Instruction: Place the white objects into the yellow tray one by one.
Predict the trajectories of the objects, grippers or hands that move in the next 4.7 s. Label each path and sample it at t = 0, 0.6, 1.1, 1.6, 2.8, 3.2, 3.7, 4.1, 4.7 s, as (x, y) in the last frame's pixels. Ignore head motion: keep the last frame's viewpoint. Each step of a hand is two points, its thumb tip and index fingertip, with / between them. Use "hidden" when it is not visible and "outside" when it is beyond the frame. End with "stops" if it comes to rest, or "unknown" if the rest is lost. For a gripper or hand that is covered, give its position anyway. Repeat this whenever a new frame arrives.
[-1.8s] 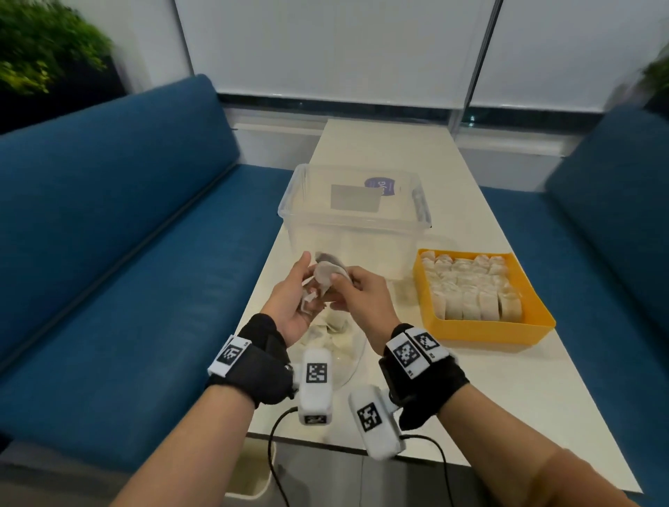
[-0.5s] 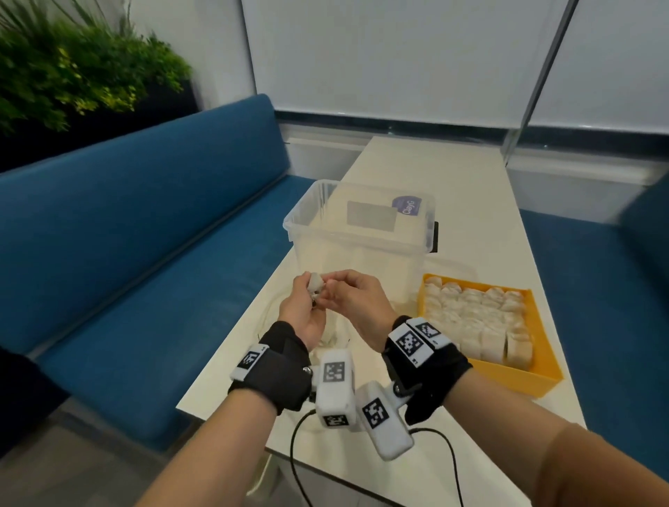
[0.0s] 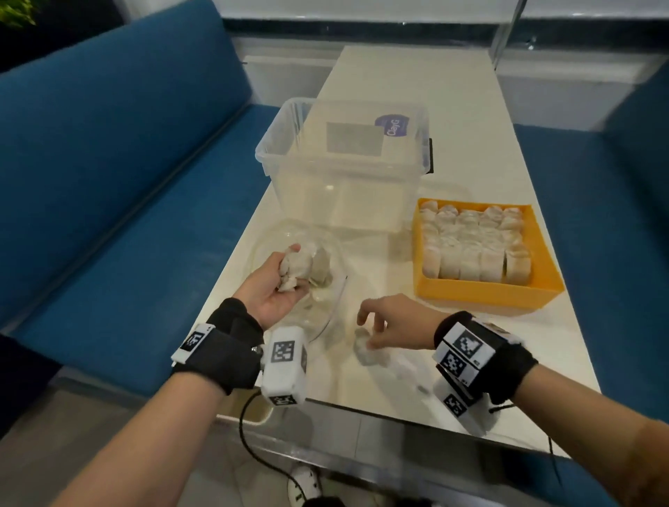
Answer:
bunch of white tea bags: (300, 269) (341, 278) (424, 252) (468, 200) (405, 243) (386, 243) (381, 254) (410, 252) (425, 202)
white tea bag: (364, 345) (414, 287) (481, 247) (513, 207) (478, 246) (455, 267) stops
left hand: (293, 258)/(301, 249) (370, 275)/(361, 262) (463, 244)/(459, 242) (533, 192)/(513, 179) (439, 234)/(436, 234) (416, 232)/(413, 232) (402, 221)/(408, 230) (415, 200)/(438, 232) (453, 151)/(457, 175)
right hand: (367, 343)/(360, 324) (420, 286)/(412, 279) (504, 255)/(492, 234) (516, 221)/(507, 226) (497, 230)/(481, 235) (466, 254)/(458, 258) (465, 240)/(454, 244) (424, 240)/(415, 218) (489, 149)/(485, 156)

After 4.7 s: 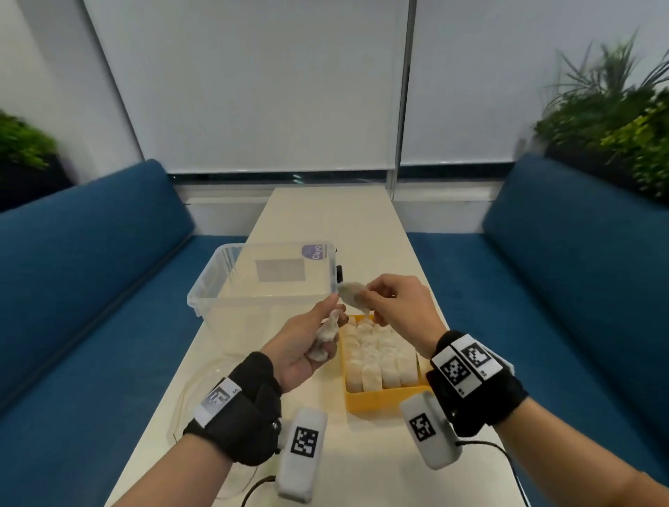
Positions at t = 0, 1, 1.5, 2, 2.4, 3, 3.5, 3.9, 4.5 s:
bunch of white tea bags: (325, 335) (336, 294) (341, 282) (334, 270) (344, 271) (355, 288) (350, 328) (347, 355) (351, 345)
white tea bag: (352, 295) (377, 255) (357, 256) (365, 238) (372, 239) (384, 268) (402, 305) (394, 373) (393, 375)
left hand: (337, 295)/(346, 309) (355, 265)/(360, 272) (359, 253)/(360, 253) (366, 249)/(362, 247) (377, 252)/(371, 250) (384, 274)/(380, 270) (368, 298)/(369, 301) (357, 325)/(363, 323) (367, 333)/(353, 323)
right hand: (362, 290)/(362, 294) (390, 244)/(387, 244) (384, 248)/(379, 228) (370, 217)/(369, 210) (375, 215)/(370, 205) (381, 248)/(379, 245) (403, 283)/(397, 283) (394, 355)/(390, 361) (374, 315)/(371, 322)

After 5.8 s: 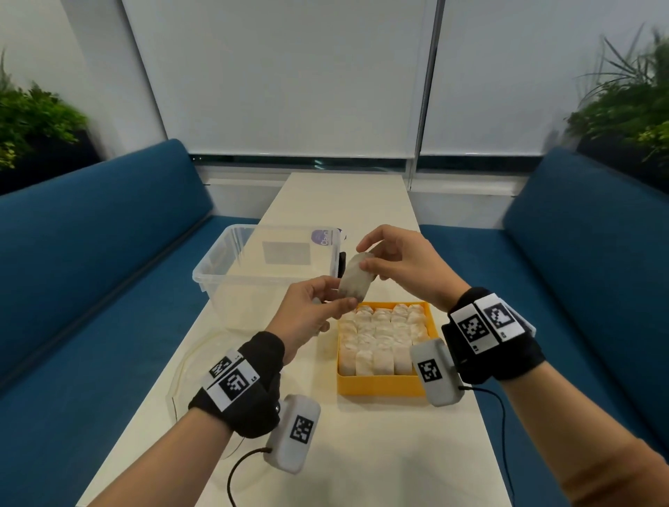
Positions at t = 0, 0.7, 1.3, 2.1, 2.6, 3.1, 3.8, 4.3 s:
white tea bag: (356, 277) (370, 284) (409, 364) stops
white tea bag: hidden hidden hidden (347, 335) (365, 311) (374, 302) (412, 335) (424, 361)
left hand: (355, 300)/(352, 286) (369, 302)/(366, 292) (357, 323)/(359, 321) (342, 342)/(356, 298) (353, 326)/(364, 297) (376, 319)/(373, 307) (349, 328)/(354, 318) (327, 346)/(334, 338)
right hand: (361, 260)/(359, 250) (375, 269)/(365, 258) (404, 357)/(404, 355) (377, 314)/(376, 327) (375, 293)/(372, 295) (369, 278)/(365, 277) (419, 316)/(413, 320) (435, 335)/(428, 343)

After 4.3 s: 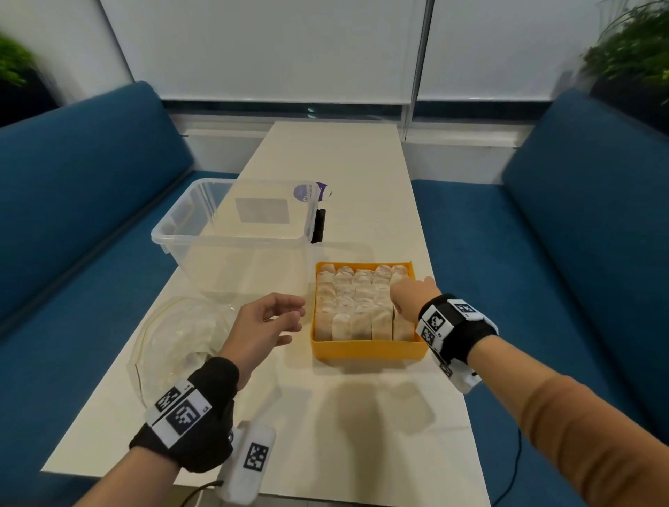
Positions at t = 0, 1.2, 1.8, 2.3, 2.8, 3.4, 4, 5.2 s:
clear plastic bag: (183, 345) (190, 348) (191, 374) (198, 366) (165, 362) stops
bunch of white tea bags: hidden hidden hidden hidden (155, 329) (109, 346) (152, 323) (190, 297)
left hand: (296, 312)/(303, 304) (159, 380)/(169, 316) (198, 338)/(203, 335) (217, 340)/(221, 333) (150, 331)/(171, 323) (124, 334)/(133, 327) (126, 283)/(181, 300) (211, 292)/(208, 283)
right hand: (416, 298)/(407, 307) (231, 363)/(242, 305) (226, 380)/(236, 328) (225, 377)/(241, 327) (195, 330)/(189, 318) (179, 347)/(180, 345) (155, 306)/(149, 303) (216, 244)/(213, 242)

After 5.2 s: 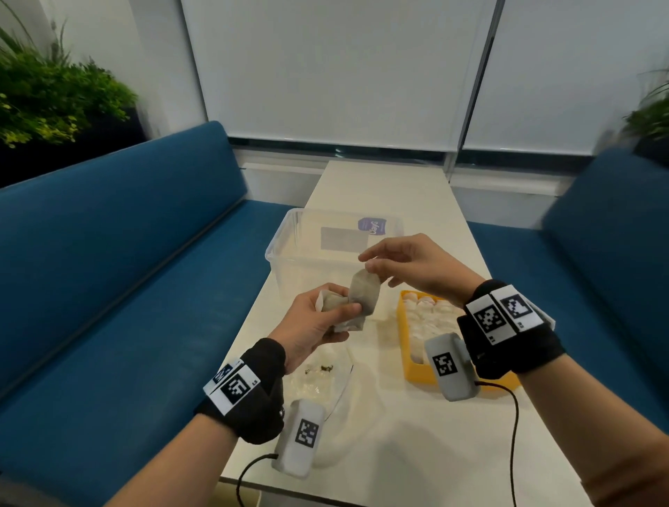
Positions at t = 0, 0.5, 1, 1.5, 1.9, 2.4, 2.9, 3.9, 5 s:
bunch of white tea bags: (339, 309) (385, 323) (404, 334) (400, 336) (405, 320) (397, 318) (381, 309) (420, 318) (428, 329)
white tea bag: (364, 290) (474, 294) (498, 353) (495, 354) hidden hidden hidden hidden hidden
white tea bag: hidden hidden hidden hidden hidden hidden hidden (438, 311) (478, 352)
left hand: (359, 306)/(354, 298) (404, 314)/(398, 310) (422, 327)/(417, 325) (414, 328)/(411, 326) (417, 315)/(415, 311) (412, 319)/(410, 313) (397, 318)/(392, 298) (447, 312)/(446, 311) (433, 337)/(435, 315)
right hand: (370, 265)/(361, 263) (481, 279)/(471, 280) (503, 346)/(497, 351) (502, 340)/(493, 343) (466, 310)/(457, 312) (396, 307)/(396, 302) (397, 305)/(395, 303) (441, 285)/(435, 281) (480, 329)/(466, 330)

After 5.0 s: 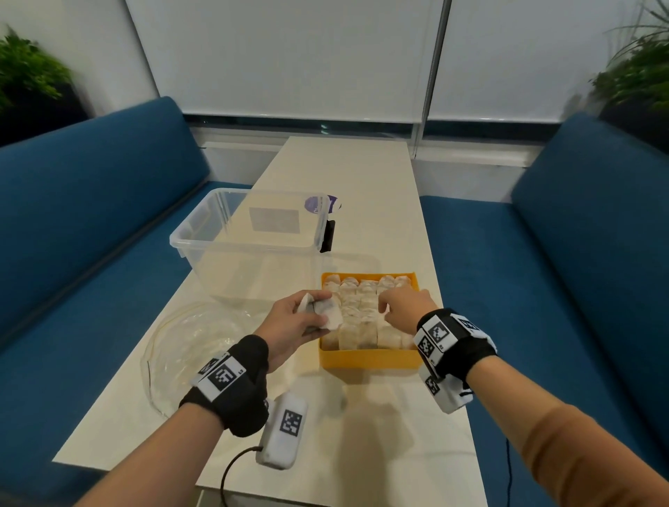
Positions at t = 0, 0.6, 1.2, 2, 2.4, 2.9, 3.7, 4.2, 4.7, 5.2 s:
bunch of white tea bags: (323, 313) (325, 295) (291, 279) (298, 279) (309, 290) (273, 297) (290, 312) (276, 293) (271, 304) (271, 315)
white tea bag: hidden (351, 311) (327, 295) (337, 276) (345, 287) (345, 337) (336, 337) (336, 337) (336, 337) hidden
white tea bag: hidden hidden hidden hidden hidden hidden (297, 300) (313, 288) (327, 290) (339, 333)
left hand: (327, 321)/(333, 297) (346, 306)/(340, 291) (317, 282)/(316, 274) (327, 280)/(325, 275) (321, 294)/(316, 286) (288, 301)/(293, 297) (309, 291)/(317, 298) (303, 301)/(305, 288) (288, 284)/(297, 286) (280, 298)/(291, 292)
right hand: (391, 309)/(381, 311) (339, 292)/(341, 291) (336, 296)/(333, 293) (344, 258)/(325, 255) (343, 271)/(339, 273) (360, 328)/(352, 334) (312, 284)/(301, 286) (322, 258)/(314, 256) (330, 281)/(324, 280) (344, 317)/(327, 313)

